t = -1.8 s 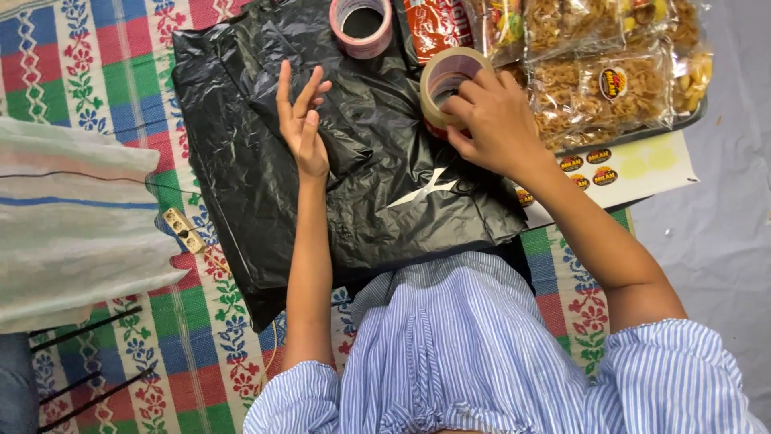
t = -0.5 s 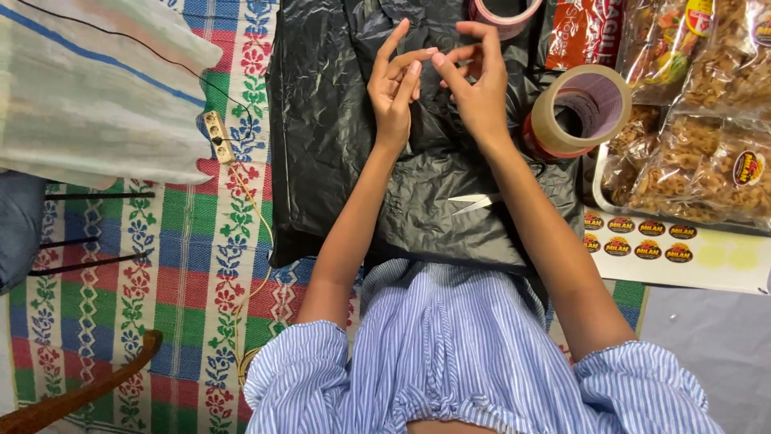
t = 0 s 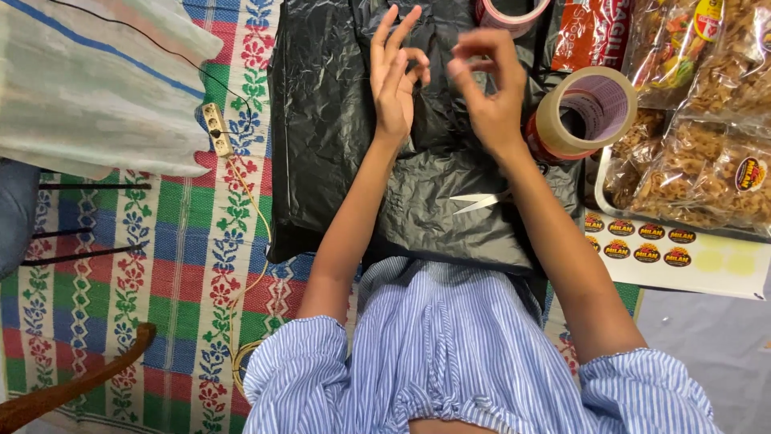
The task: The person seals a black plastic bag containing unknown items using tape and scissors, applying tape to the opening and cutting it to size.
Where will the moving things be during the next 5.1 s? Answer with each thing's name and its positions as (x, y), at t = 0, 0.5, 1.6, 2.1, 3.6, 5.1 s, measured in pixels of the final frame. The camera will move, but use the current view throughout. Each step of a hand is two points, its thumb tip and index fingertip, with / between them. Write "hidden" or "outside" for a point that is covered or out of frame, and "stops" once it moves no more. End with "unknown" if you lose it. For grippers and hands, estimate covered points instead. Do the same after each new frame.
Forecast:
black plastic-wrapped package: (416, 78) (416, 78) (416, 78) (416, 78) (400, 68) (401, 58)
small piece of clear tape: (426, 66) hidden (411, 87) (409, 78) (414, 85) (407, 81)
left hand: (401, 55)/(394, 12) (378, 42)/(399, 18) (408, 88)/(410, 95) (407, 92)/(408, 87) (413, 107)/(414, 93) (405, 88)/(400, 88)
right hand: (452, 60)/(459, 42) (411, 106)/(424, 40) (410, 87)/(439, 23) (413, 84)/(432, 37) (417, 87)/(425, 98) (413, 90)/(426, 97)

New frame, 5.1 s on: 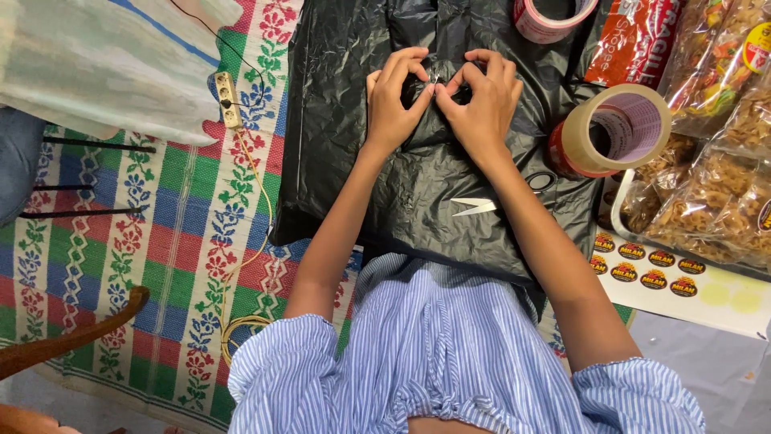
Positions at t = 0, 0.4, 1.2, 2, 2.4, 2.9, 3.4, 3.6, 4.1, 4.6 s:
black plastic-wrapped package: (431, 51) (428, 50) (432, 65) (432, 65) (432, 65) (433, 72) (435, 72) (436, 76) (433, 94) (439, 104)
small piece of clear tape: (435, 76) (434, 77) (442, 90) (442, 90) (442, 90) (442, 90) (442, 90) (442, 90) (442, 90) hidden
left hand: (432, 84)/(426, 83) (431, 84)/(428, 85) (420, 77)/(430, 64) (446, 143)/(389, 94) (404, 160)/(402, 149) (412, 155)/(403, 155) (418, 145)/(416, 152) (416, 148)/(420, 156) (395, 177)/(396, 189) (411, 165)/(414, 145)
right hand: (439, 87)/(452, 95) (441, 85)/(460, 98) (490, 76)/(491, 64) (440, 142)/(461, 85) (489, 125)/(485, 125) (477, 141)/(484, 131) (479, 131)/(482, 138) (480, 134)/(480, 146) (482, 177)/(483, 186) (439, 169)/(425, 159)

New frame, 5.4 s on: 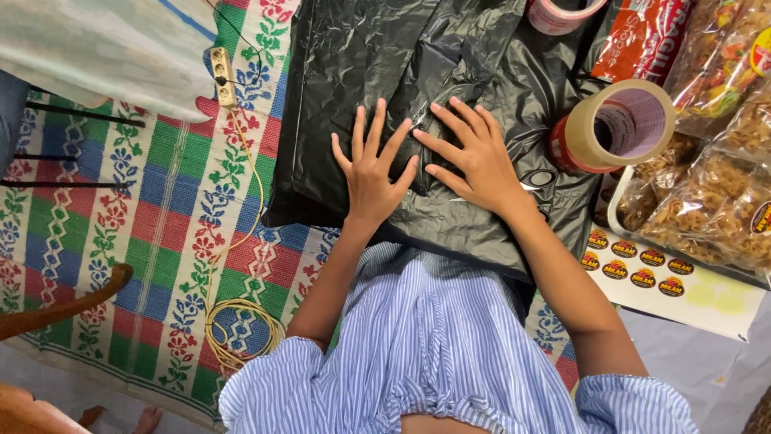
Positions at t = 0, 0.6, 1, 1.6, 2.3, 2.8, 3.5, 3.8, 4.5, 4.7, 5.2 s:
black plastic-wrapped package: (446, 87) (447, 89) (433, 88) (453, 23) (487, 59) (479, 32) (448, 97) stops
black-handled scissors: (495, 195) (495, 195) (495, 195) (495, 195) (495, 195) (495, 195) (495, 195) (496, 197) (499, 200) (514, 196) (543, 199)
left hand: (416, 153)/(408, 120) (417, 116)/(396, 86) (441, 92)/(405, 82) (451, 59)/(430, 23) (495, 133)/(479, 90) (456, 55)/(450, 25) (411, 117)/(440, 126) (399, 155)/(444, 145) (419, 163)/(427, 137) (442, 174)/(444, 127) (444, 185)/(450, 143)
right hand: (425, 165)/(415, 133) (456, 136)/(459, 98) (456, 138)/(458, 95) (483, 125)/(524, 65) (502, 62)/(513, 56) (501, 21)/(526, 63) (467, 172)/(441, 132) (452, 221)/(437, 166) (492, 218)/(501, 191) (513, 215)/(518, 200) (493, 165)/(486, 144)

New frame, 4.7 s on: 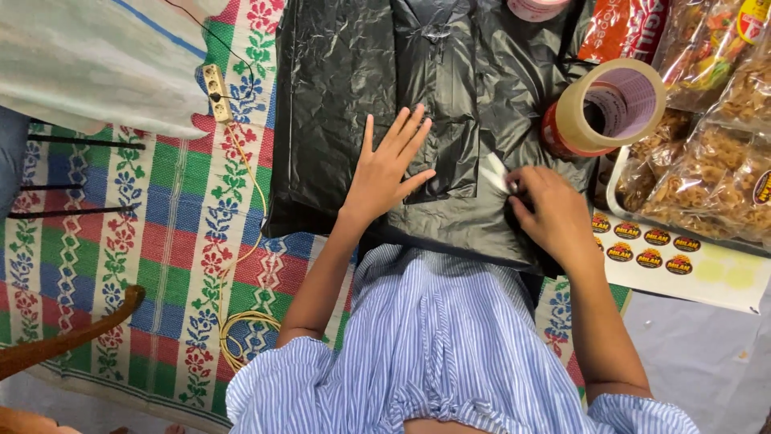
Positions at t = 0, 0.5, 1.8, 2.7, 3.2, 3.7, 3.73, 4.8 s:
black-handled scissors: (508, 183) (531, 179) stops
left hand: (436, 167)/(433, 121) (439, 179)/(441, 136) (410, 141)/(418, 139) (412, 134)/(414, 137) (413, 136)/(417, 137) (419, 132)/(415, 138) (418, 131)/(415, 138) (415, 126)/(413, 136)
right hand: (511, 203)/(514, 187) (485, 154)/(476, 133) (403, 214)/(426, 163) (457, 178)/(454, 184) (459, 171)/(472, 188) (475, 140)/(492, 160) (476, 139)/(492, 159) (466, 178)/(488, 191)

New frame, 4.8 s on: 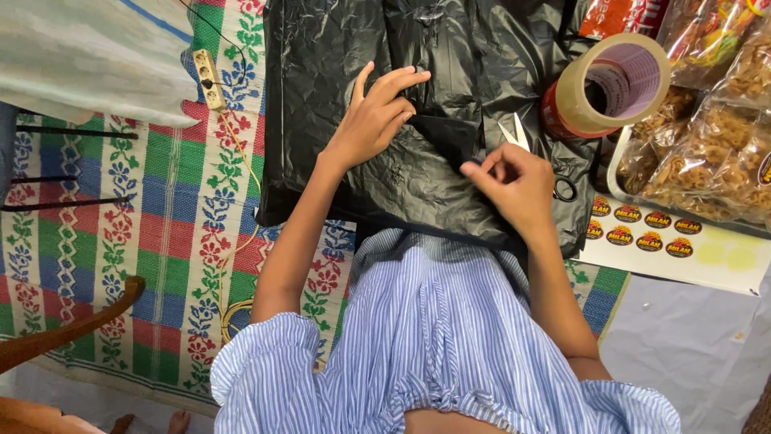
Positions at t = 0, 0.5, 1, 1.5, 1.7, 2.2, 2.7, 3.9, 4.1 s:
left hand: (412, 111)/(410, 121) (414, 111)/(414, 120) (412, 111)/(411, 120) (411, 113)/(408, 118) (406, 110)/(408, 119) (402, 109)/(411, 121) (401, 104)/(410, 110) (446, 127)/(457, 120) (445, 131)/(456, 120)
right hand: (464, 164)/(486, 178) (483, 182)/(477, 180) (467, 143)/(475, 123) (470, 118)/(478, 140) (469, 120)/(483, 143) (468, 119)/(484, 131) (466, 118)/(487, 129) (490, 162)/(504, 152) (478, 163)/(494, 144)

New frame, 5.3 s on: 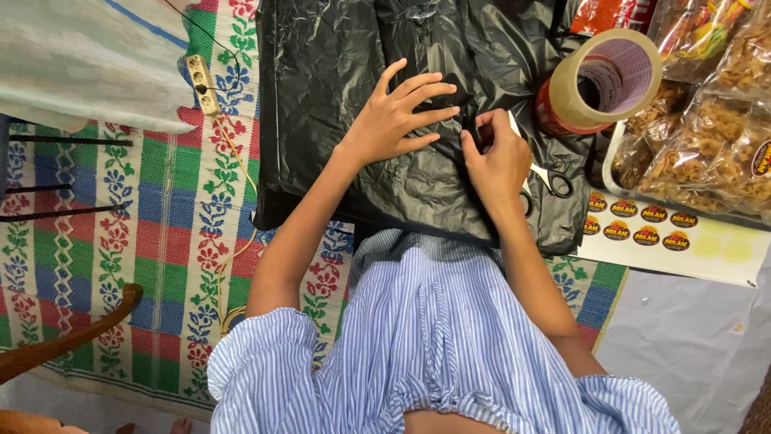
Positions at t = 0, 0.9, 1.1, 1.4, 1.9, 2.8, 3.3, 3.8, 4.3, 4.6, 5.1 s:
left hand: (442, 132)/(458, 110) (443, 129)/(445, 119) (442, 129)/(457, 117) (442, 130)/(453, 118) (443, 132)/(451, 115) (436, 131)/(461, 106) (426, 132)/(459, 110) (439, 169)/(459, 110) (460, 130)/(449, 120) (455, 133)/(446, 116) (449, 143)/(443, 115)
right hand: (466, 133)/(480, 130) (477, 129)/(473, 119) (460, 131)/(470, 113) (460, 142)/(478, 154) (454, 151)/(465, 110) (447, 156)/(444, 157) (433, 148)/(432, 148) (488, 134)/(470, 122) (489, 125)/(467, 105) (474, 106)/(475, 101) (458, 99)/(473, 107)

